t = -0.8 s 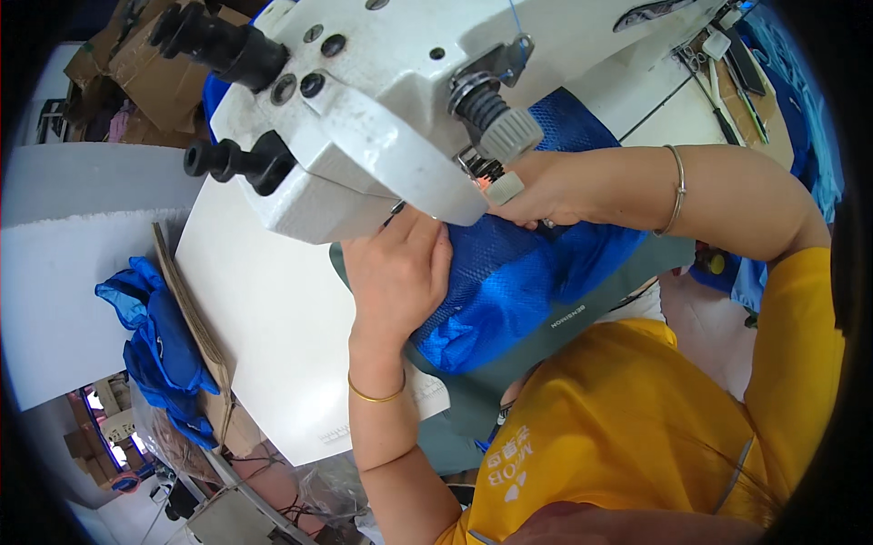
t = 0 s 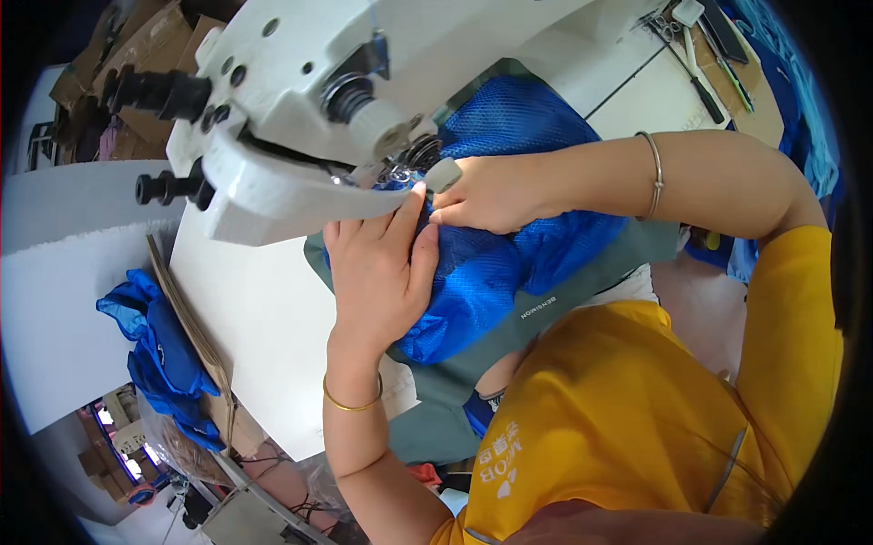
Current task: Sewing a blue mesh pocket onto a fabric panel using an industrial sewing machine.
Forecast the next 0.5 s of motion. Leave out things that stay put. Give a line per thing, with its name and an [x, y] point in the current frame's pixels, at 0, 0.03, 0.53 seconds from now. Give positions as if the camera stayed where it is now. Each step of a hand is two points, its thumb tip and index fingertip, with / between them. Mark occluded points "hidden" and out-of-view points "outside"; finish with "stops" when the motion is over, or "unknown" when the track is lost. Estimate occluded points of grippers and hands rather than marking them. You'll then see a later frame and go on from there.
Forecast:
right hand: [444, 224]/[452, 231] [441, 224]/[449, 232] [469, 228]/[445, 200]

